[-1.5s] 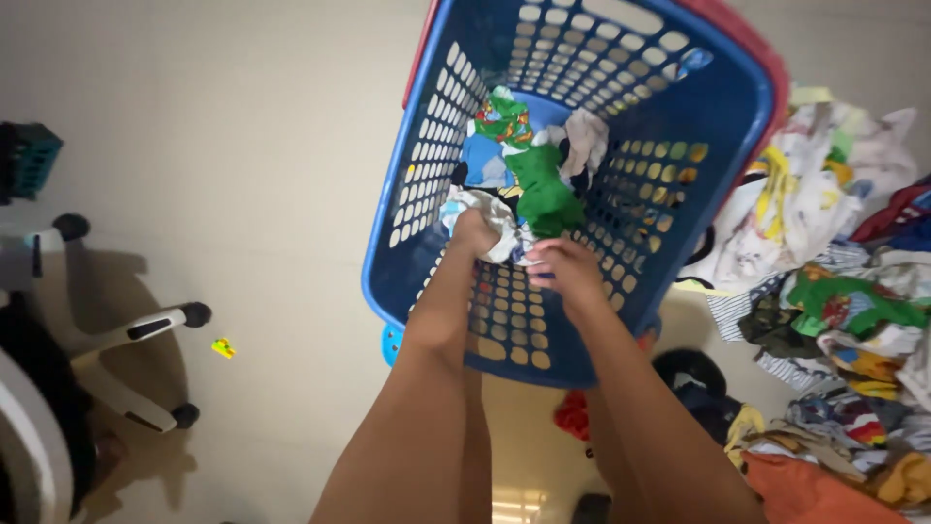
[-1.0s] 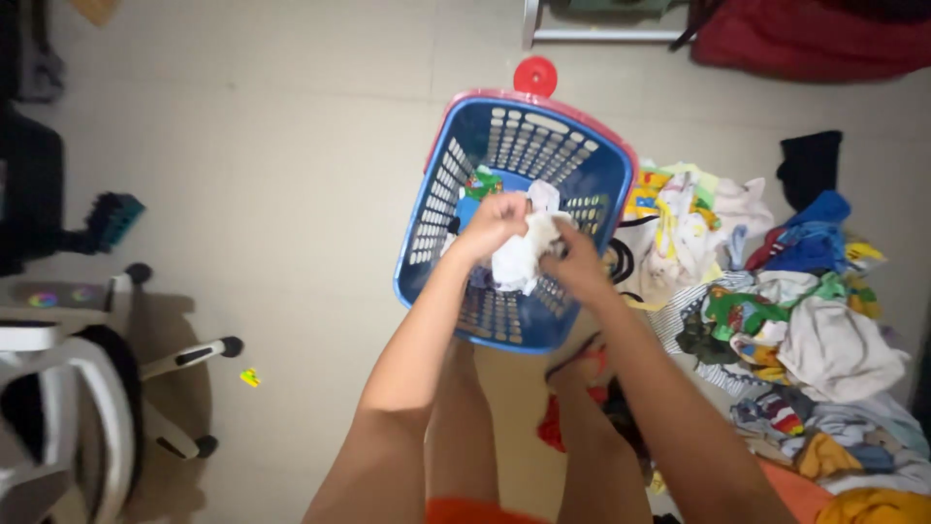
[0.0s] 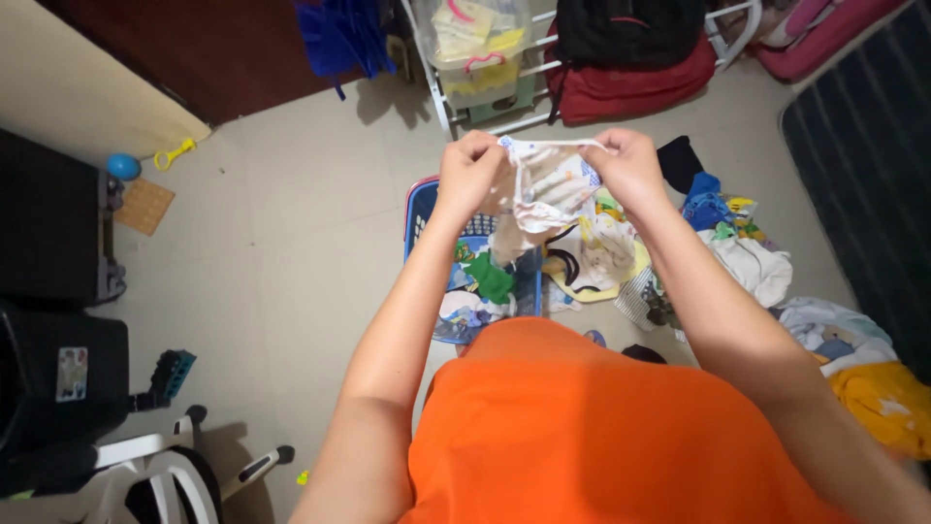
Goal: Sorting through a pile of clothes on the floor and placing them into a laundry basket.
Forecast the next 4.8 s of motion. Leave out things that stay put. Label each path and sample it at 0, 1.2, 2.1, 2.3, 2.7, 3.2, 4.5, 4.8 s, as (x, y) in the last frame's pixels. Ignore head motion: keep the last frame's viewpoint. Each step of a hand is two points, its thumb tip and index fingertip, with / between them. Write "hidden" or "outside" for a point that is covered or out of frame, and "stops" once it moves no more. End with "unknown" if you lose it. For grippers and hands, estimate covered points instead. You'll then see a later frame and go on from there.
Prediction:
white patterned baby pants with blue cuffs: (548, 186) (521, 182) (576, 163) (590, 176) (617, 221) (574, 181) (532, 204) (558, 213)
left hand: (499, 151)/(502, 157) (563, 123)/(565, 95) (445, 119)/(439, 122) (500, 172)/(497, 163) (596, 172)/(605, 180) (510, 140)/(527, 159) (562, 169)/(579, 134) (555, 175)/(556, 155)
right hand: (583, 152)/(583, 154) (531, 249)/(518, 244) (704, 164)/(698, 173) (642, 153)/(633, 161) (613, 208)/(599, 172) (657, 138)/(649, 135) (537, 233)/(533, 224) (594, 172)/(579, 176)

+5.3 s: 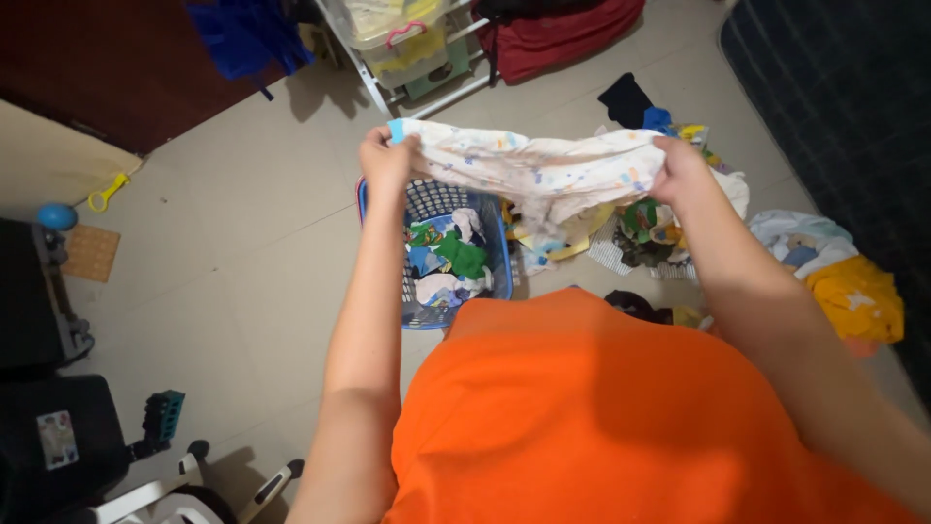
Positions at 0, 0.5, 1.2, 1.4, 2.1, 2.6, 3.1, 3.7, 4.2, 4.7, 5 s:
white patterned baby pants with blue cuffs: (538, 172) (621, 207) (704, 231) (771, 225) (816, 197) (760, 187) (738, 204) stops
green cartoon car print garment: (423, 234) (423, 234) (423, 234) (423, 234) (423, 234) (423, 234) (423, 234) (423, 234) (423, 234) (440, 250) (444, 244)
left hand: (416, 134)/(408, 130) (614, 189)/(606, 191) (703, 247)/(733, 245) (731, 252)/(750, 245) (698, 177)/(713, 171) (700, 163)/(705, 159) (606, 178)/(618, 175) (481, 279)/(486, 275) (440, 262)/(436, 254) (439, 251)/(436, 250) (414, 234)/(421, 226)
right hand: (651, 137)/(629, 138) (625, 161)/(620, 169) (742, 230)/(724, 224) (784, 224)/(794, 219) (845, 197)/(852, 194) (753, 205)/(747, 200) (671, 195)/(659, 186) (497, 259)/(487, 256) (480, 275)/(476, 270) (464, 288)/(469, 286) (467, 268)/(466, 263)

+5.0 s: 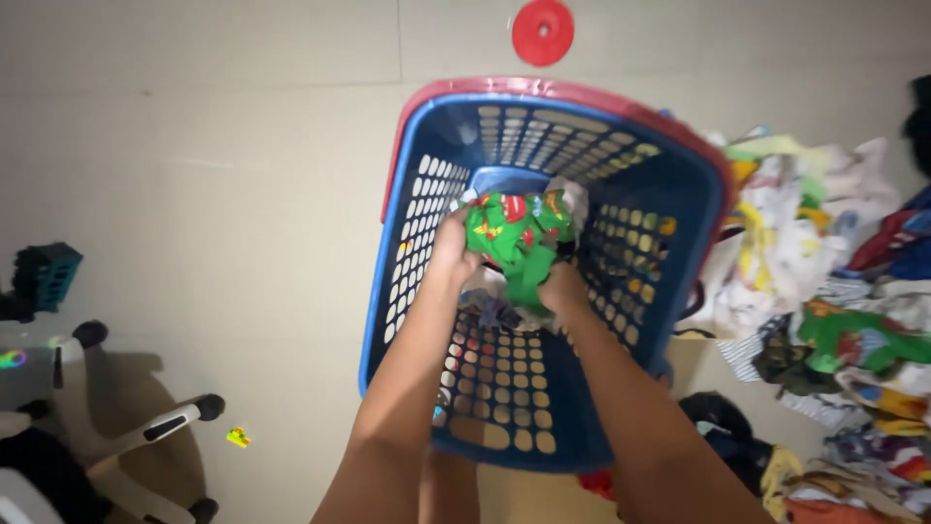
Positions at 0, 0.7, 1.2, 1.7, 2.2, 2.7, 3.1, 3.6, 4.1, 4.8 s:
plain green garment: (528, 274) (658, 231) (811, 267) outside outside (897, 405) outside outside stops
green cartoon car print garment: (512, 221) (585, 474) outside outside outside outside outside outside outside outside
left hand: (473, 207)/(489, 195) (687, 386)/(670, 287) unknown
right hand: (535, 277)/(536, 266) outside/(895, 211) unknown

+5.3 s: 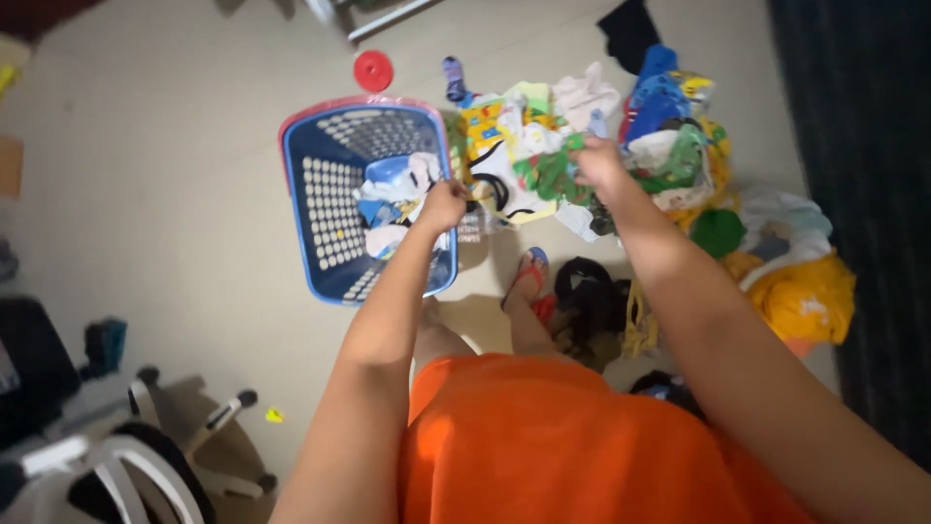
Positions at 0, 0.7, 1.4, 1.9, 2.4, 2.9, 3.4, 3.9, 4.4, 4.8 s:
blue laundry basket: (368, 196) (368, 196) (336, 139) (334, 134) (367, 157) stops
green cartoon car print garment: (556, 173) (552, 138) stops
blue garment with grey band: (372, 214) (372, 214) (372, 214) (377, 184) (382, 166) (420, 148) (547, 170) (700, 222) (711, 193) (711, 193)
white shirt with yellow print: (390, 194) (390, 194) (390, 194) (390, 194) (368, 126) (386, 143) (402, 158) stops
left hand: (461, 195)/(467, 191) (408, 267)/(412, 263) (380, 235)/(380, 231) (374, 194)/(371, 186) (353, 136)/(358, 131) (361, 105)/(369, 100) (501, 121)/(513, 116) (619, 188)/(618, 175) (549, 154)/(557, 142) (431, 175)/(436, 174)
right hand: (568, 154)/(564, 147) (495, 232)/(502, 224) (441, 156)/(446, 137) (423, 143)/(436, 114) (383, 162)/(381, 133) (470, 120)/(454, 119) (623, 171)/(607, 158) (757, 211)/(748, 198) (661, 156)/(655, 154) (459, 169)/(451, 167)

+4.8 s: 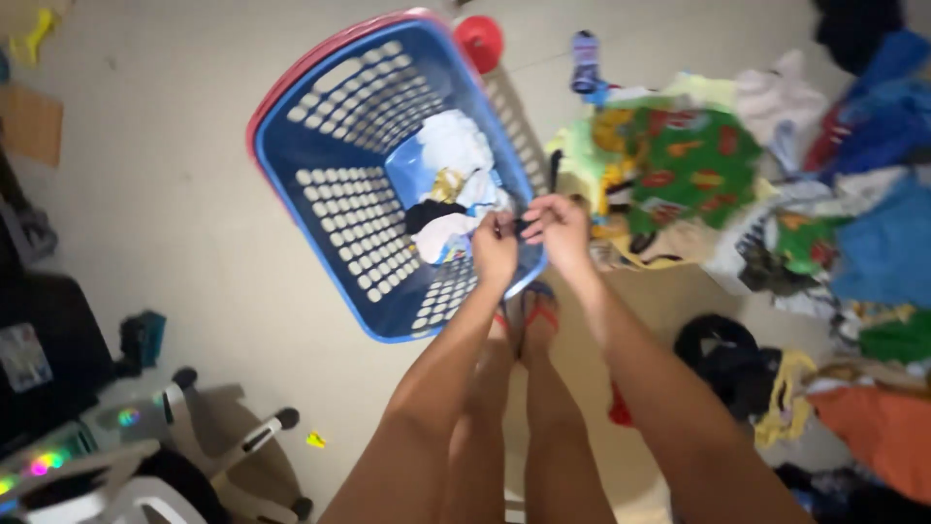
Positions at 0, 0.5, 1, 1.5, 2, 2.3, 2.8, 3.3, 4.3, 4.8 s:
white shirt with yellow print: (455, 172) (461, 180) (459, 193) (543, 185) (783, 121) (783, 127) (682, 187) stops
small black garment: (431, 217) (437, 227) (424, 233) (474, 221) (540, 205) (593, 192) (566, 205) stops
small white garment: (460, 159) (460, 159) (460, 159) (460, 159) (460, 159) (460, 159) (460, 159) (460, 159) (456, 210) (425, 180)
navy sock: (471, 168) (471, 168) (471, 168) (471, 168) (471, 168) (471, 168) (471, 168) (471, 168) (488, 238) (462, 222)
left hand: (504, 215)/(509, 213) (465, 239)/(453, 226) (464, 210)/(458, 195) (474, 177)/(472, 188) (657, 114)/(650, 80) (706, 165)/(699, 121) (567, 222)/(574, 193) (443, 267)/(441, 259) (453, 247)/(437, 235) (419, 236)/(418, 232)
right hand: (544, 208)/(532, 204) (480, 194)/(474, 182) (468, 180)/(471, 177) (625, 107)/(611, 102) outside (878, 210)/(898, 190) (632, 249)/(632, 241) (473, 232)/(465, 230) (466, 211)/(463, 209) (463, 178)/(453, 176)

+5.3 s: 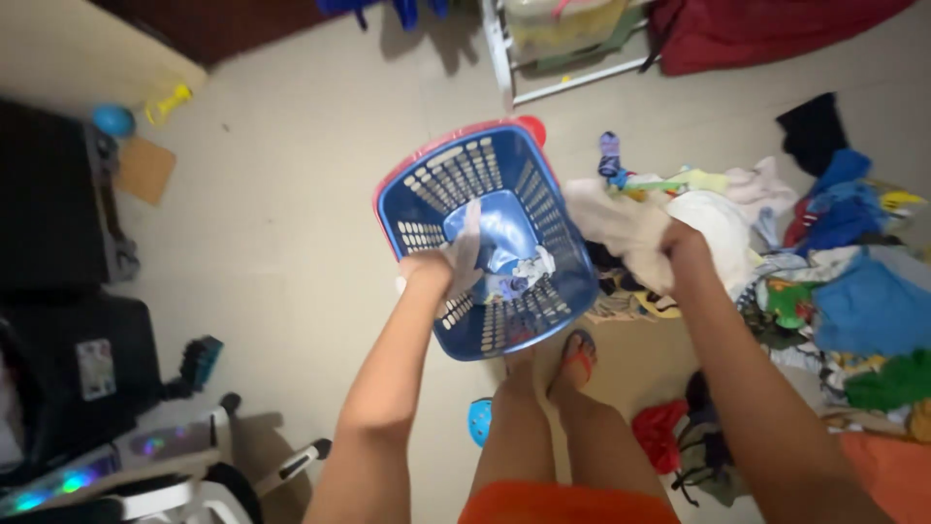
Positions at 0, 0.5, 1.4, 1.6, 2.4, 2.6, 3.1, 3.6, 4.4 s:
pale pink garment: (454, 259) (689, 253) (744, 234) (786, 209) stops
small white garment: (626, 230) (815, 329) outside outside outside outside outside outside outside
navy sock: (594, 296) (806, 396) outside outside outside outside outside outside hidden
left hand: (473, 269)/(448, 253) (762, 240)/(796, 231) (820, 264)/(802, 218) (920, 391)/outside outside outside outside outside (655, 175)/(648, 162)
right hand: (657, 241)/(633, 221) (912, 386)/(885, 326) outside outside outside outside outside outside (708, 246)/(754, 208)

